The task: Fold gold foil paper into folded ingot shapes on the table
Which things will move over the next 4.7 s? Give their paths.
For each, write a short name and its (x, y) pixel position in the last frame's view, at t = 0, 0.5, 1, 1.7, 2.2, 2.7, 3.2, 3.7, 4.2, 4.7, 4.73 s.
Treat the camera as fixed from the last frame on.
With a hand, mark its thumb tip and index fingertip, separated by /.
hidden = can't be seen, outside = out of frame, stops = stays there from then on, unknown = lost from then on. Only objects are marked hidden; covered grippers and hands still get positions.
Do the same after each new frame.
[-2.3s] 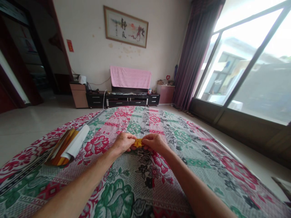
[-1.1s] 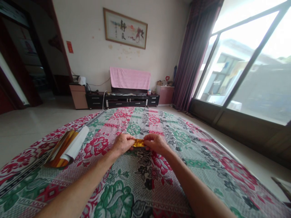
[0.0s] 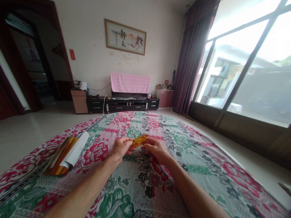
left hand: (133, 141)/(134, 140) (135, 141)/(135, 140) (135, 141)/(135, 141) (136, 143)/(137, 139) (138, 147)/(140, 144) (139, 145)/(140, 139) (137, 141)/(137, 135) (140, 144)/(139, 137) (136, 144)/(137, 143) (137, 143)/(137, 138) (137, 143)/(137, 139)
right hand: (144, 145)/(140, 140) (142, 146)/(138, 144) (142, 145)/(139, 145) (146, 139)/(143, 141) (143, 141)/(140, 142) (142, 141)/(140, 142) (143, 141)/(141, 142) (143, 143)/(141, 141) (148, 144)/(145, 138) (147, 140)/(145, 139) (147, 140)/(145, 140)

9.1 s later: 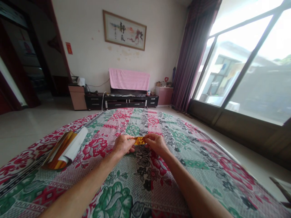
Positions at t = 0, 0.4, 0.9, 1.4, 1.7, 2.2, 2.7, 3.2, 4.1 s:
right hand: (146, 139)/(143, 137) (146, 139)/(143, 139) (144, 140)/(144, 140) (145, 139)/(144, 141) (146, 140)/(144, 142) (144, 141)/(144, 144) (145, 142)/(145, 144) (145, 142)/(144, 144) (145, 141)/(144, 141)

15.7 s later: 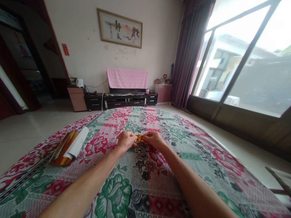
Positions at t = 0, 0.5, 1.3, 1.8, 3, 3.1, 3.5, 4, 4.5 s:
left hand: (137, 138)/(137, 139) (137, 137)/(137, 138) (138, 137)/(138, 138) (138, 136)/(138, 137) (137, 136)/(138, 136) (138, 135)/(138, 137) (136, 132)/(136, 140) (135, 132)/(133, 142) (133, 133)/(133, 141)
right hand: (142, 137)/(143, 138) (143, 137)/(143, 137) (144, 138)/(142, 138) (144, 136)/(142, 137) (145, 137)/(142, 137) (145, 137)/(142, 138) (146, 136)/(143, 139) (147, 133)/(144, 138) (147, 133)/(145, 137)

